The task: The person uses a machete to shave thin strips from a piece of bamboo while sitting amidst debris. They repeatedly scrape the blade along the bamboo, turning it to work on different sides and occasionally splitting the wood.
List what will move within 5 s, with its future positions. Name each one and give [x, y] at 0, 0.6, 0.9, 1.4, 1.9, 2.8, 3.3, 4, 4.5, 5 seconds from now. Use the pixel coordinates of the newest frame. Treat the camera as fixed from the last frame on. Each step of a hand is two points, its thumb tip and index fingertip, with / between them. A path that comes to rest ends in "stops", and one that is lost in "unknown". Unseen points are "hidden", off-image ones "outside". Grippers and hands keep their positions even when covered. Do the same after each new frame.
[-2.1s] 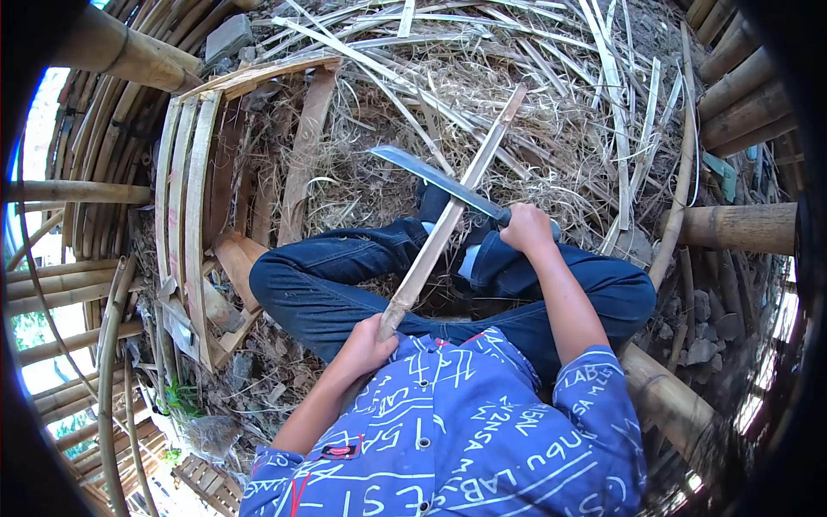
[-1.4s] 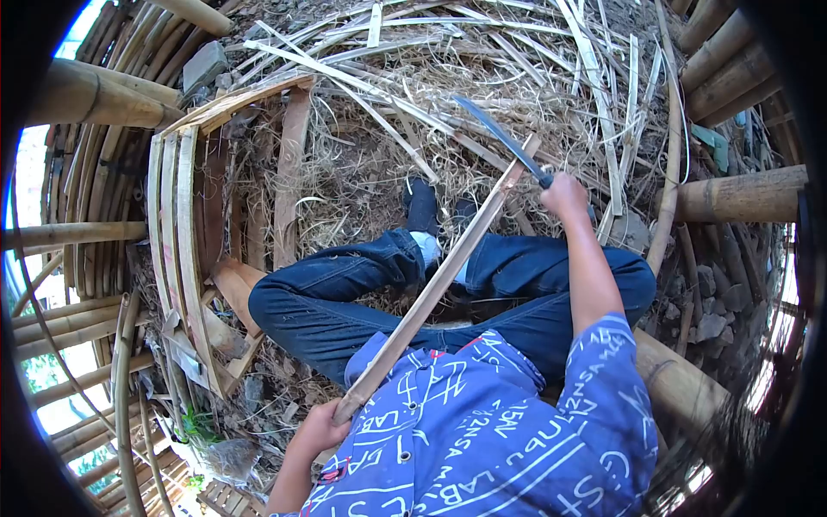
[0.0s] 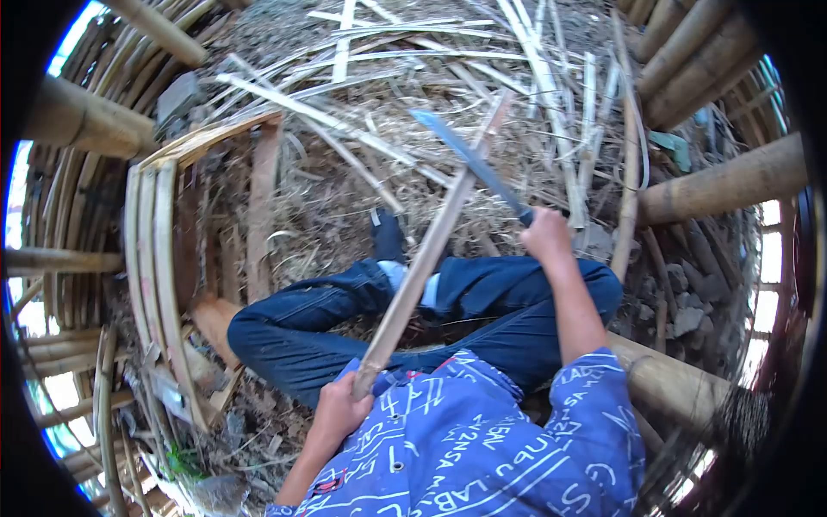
machete with dark handle: [485, 173] [365, 297] [369, 284] [420, 210] [439, 180] [467, 164] [476, 150] [460, 202] [516, 134] [558, 114]
long split bamboo slat: [430, 251] [409, 191] [404, 204] [407, 236] [421, 227] [412, 241] [409, 242] [438, 233] [426, 236] [444, 244]
left hand: [369, 390]/[362, 374] [370, 344]/[368, 327] [363, 350]/[357, 338] [357, 383]/[350, 373] [346, 393]/[341, 382] [331, 405]/[321, 393] [323, 411]/[316, 399] [318, 425]/[311, 413] [318, 434]/[318, 412] [320, 433]/[317, 409]
right hand: [522, 227]/[528, 219] [442, 312]/[445, 295] [452, 292]/[456, 277] [475, 263]/[484, 254] [502, 222]/[511, 210] [522, 210]/[527, 200] [530, 197]/[535, 189] [550, 222]/[554, 213] [574, 194]/[577, 189] [593, 182]/[595, 177]

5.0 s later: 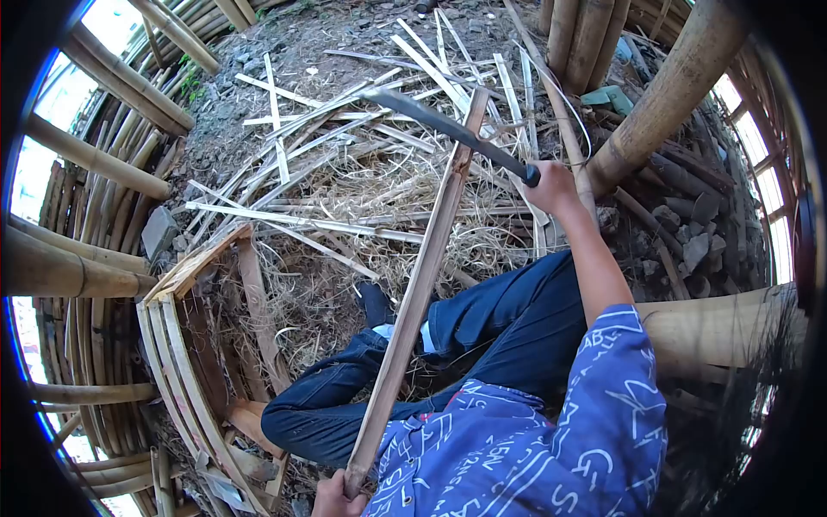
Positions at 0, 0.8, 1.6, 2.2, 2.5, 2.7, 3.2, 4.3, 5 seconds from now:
machete with dark handle: [465, 137] [456, 167] [490, 126] [464, 173] [569, 113] [565, 156] [442, 207] [345, 371] [369, 301]
long split bamboo slat: [417, 295] [415, 300] [427, 317] [415, 285] [466, 295] [393, 232] [321, 293] [376, 309] [375, 306]
left hand: [362, 490]/[353, 469] [348, 488]/[342, 467] [346, 489]/[338, 468] [340, 477]/[333, 454] [344, 496]/[339, 479] [323, 476]/[313, 470] [320, 428]/[308, 413] [387, 402]/[377, 390] [390, 406]/[380, 405]
right hand: [522, 181]/[524, 176] [517, 206]/[517, 194] [536, 174]/[539, 170] [536, 209]/[535, 202] [575, 152]/[581, 153] [569, 180]/[574, 178] [469, 249]/[476, 249] [381, 388]/[403, 374] [398, 316]/[424, 303]

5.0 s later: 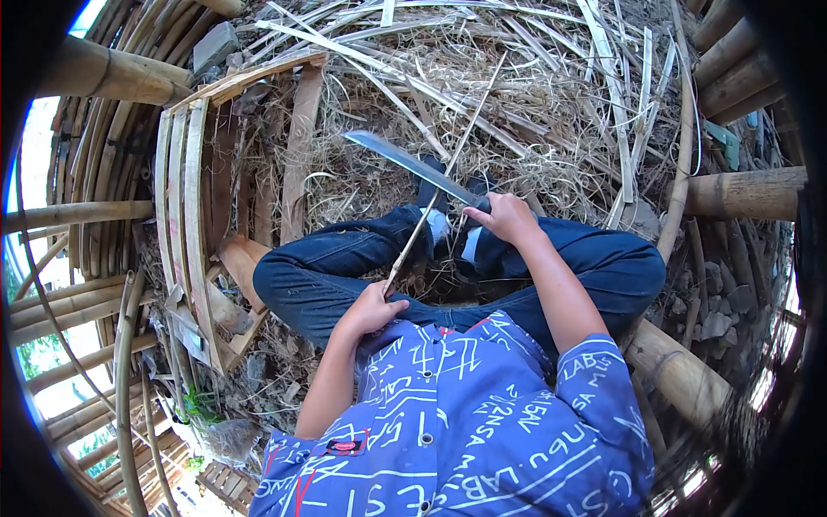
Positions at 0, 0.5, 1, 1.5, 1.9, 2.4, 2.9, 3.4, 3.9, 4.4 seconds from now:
machete with dark handle: [437, 178] [398, 235] [446, 181] [445, 158] [424, 216] [423, 241] [555, 100] [534, 147] [477, 160] [452, 199]
long split bamboo slat: [441, 186] [442, 184] [430, 197] [439, 191] [458, 177] [476, 177] [481, 211] [478, 214] [433, 177] [420, 191]
left hand: [408, 301]/[396, 296] [399, 313]/[391, 302] [380, 340]/[375, 325] [370, 348]/[365, 333] [369, 357]/[367, 338] [372, 355]/[373, 334] [358, 370]/[356, 352] [363, 363]/[360, 341] [369, 309]/[357, 301] [380, 304]/[368, 296]
right hand: [463, 208]/[491, 209] [441, 259]/[467, 242] [488, 211]/[516, 204] [492, 209]/[522, 196] [494, 236]/[527, 214] [488, 264]/[520, 238] [573, 163]/[588, 174] [564, 190]/[586, 190] [502, 189]/[501, 219] [469, 213]/[452, 246]

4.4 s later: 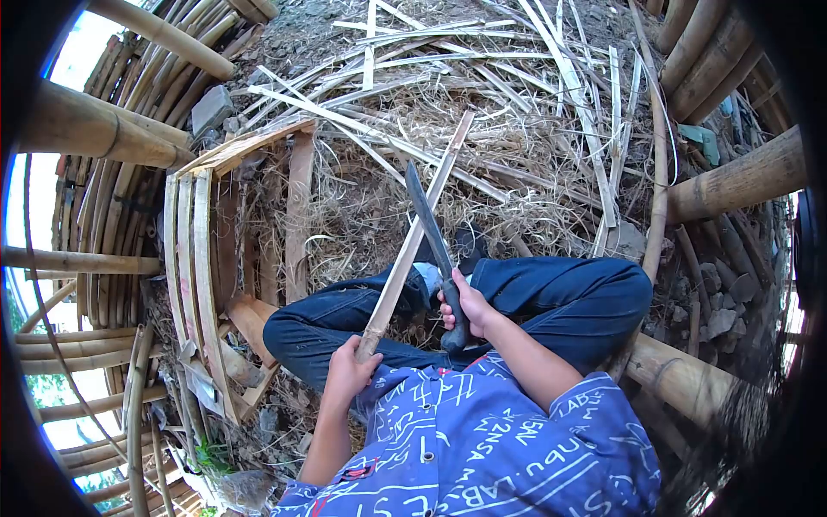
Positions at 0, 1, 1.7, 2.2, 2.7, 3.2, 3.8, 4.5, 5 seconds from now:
machete with dark handle: [439, 252] [394, 290] [413, 239] [388, 272] [400, 264] [412, 245] [445, 174] [449, 184] [363, 288]
long split bamboo slat: [410, 248] [419, 236] [415, 249] [415, 241] [415, 242] [413, 247] [408, 259] [428, 242] [407, 247]
left hand: [382, 353]/[370, 347] [397, 344]/[385, 344] [399, 365]/[377, 366] [395, 366]/[374, 363] [392, 379]/[369, 369] [391, 384]/[369, 375] [361, 427]/[343, 417] [362, 417]/[349, 408] [361, 366]/[350, 362]
right hand: [456, 263]/[444, 295] [406, 292]/[427, 321] [441, 255]/[471, 255] [424, 286]/[452, 280] [435, 265]/[463, 254] [441, 257]/[470, 254] [479, 208]/[502, 216] [490, 227]/[510, 233] [416, 314]/[453, 304]

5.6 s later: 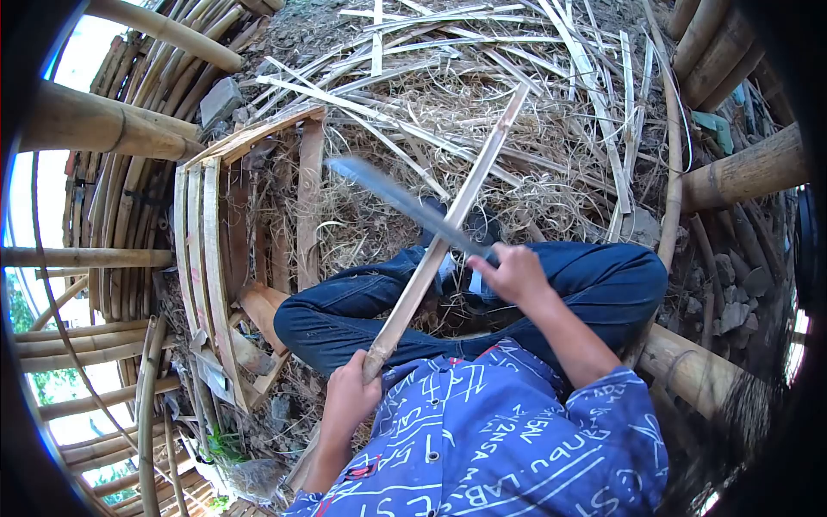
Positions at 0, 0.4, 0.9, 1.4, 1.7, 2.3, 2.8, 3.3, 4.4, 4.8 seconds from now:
machete with dark handle: [429, 218] [399, 242] [433, 155] [444, 137] [414, 180] [400, 237] [460, 143] [532, 102] [468, 157] [443, 172]
long split bamboo slat: [437, 251] [421, 222] [415, 206] [421, 205] [428, 196] [426, 204] [432, 214] [452, 221] [438, 225] [449, 237]
left hand: [377, 369]/[369, 363] [359, 368]/[352, 359] [346, 372]/[337, 366] [360, 365]/[339, 361] [364, 363]/[343, 362] [353, 367]/[341, 362] [346, 388]/[339, 375] [347, 390]/[343, 376] [374, 355]/[364, 336] [373, 367]/[362, 347]
right hand: [467, 259]/[497, 261] [454, 265]/[490, 251] [483, 205]/[519, 202] [493, 198]/[529, 195] [481, 232]/[517, 220] [475, 259]/[508, 241] [525, 193]/[549, 199] [566, 160]/[584, 172] [504, 208]/[532, 214] [496, 216]/[525, 219]

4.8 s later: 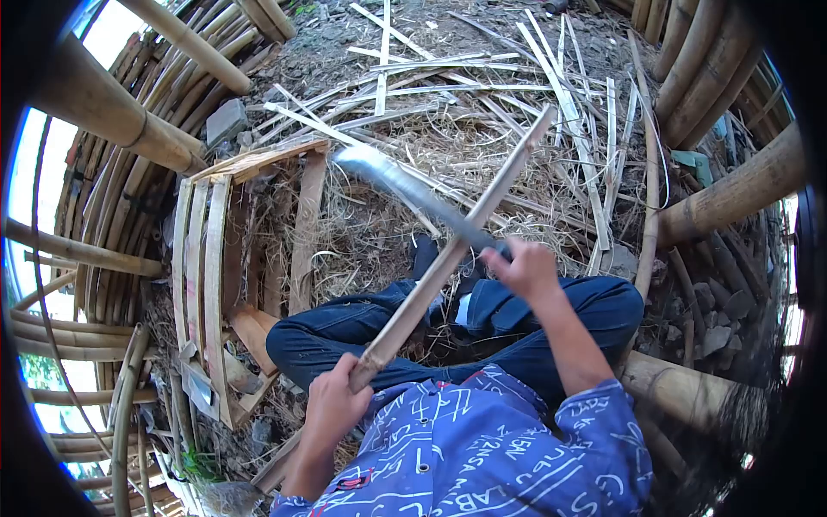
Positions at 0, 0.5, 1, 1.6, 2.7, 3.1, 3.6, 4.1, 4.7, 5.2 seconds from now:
machete with dark handle: [439, 209] [456, 214] [481, 194] [518, 163] [437, 210] [436, 173] [416, 261] [435, 225] [494, 126] [507, 117]
long split bamboo slat: [443, 266] [449, 262] [435, 272] [446, 270] [413, 227] [424, 225] [432, 235] [439, 242] [430, 244] [438, 249]
left hand: [368, 382]/[359, 364] [366, 389]/[358, 371] [358, 388]/[351, 370] [356, 396]/[350, 379] [339, 388]/[333, 371] [337, 388]/[332, 373] [345, 382]/[340, 363] [350, 389]/[346, 371] [344, 392]/[341, 374] [346, 395]/[343, 379]
right hand: [485, 250]/[511, 254] [506, 254]/[525, 257] [505, 234]/[522, 247] [530, 221]/[543, 232] [498, 238]/[522, 232] [501, 228]/[524, 222] [481, 276]/[514, 257] [510, 241]/[530, 230] [539, 190]/[546, 190] [548, 178]/[551, 180]

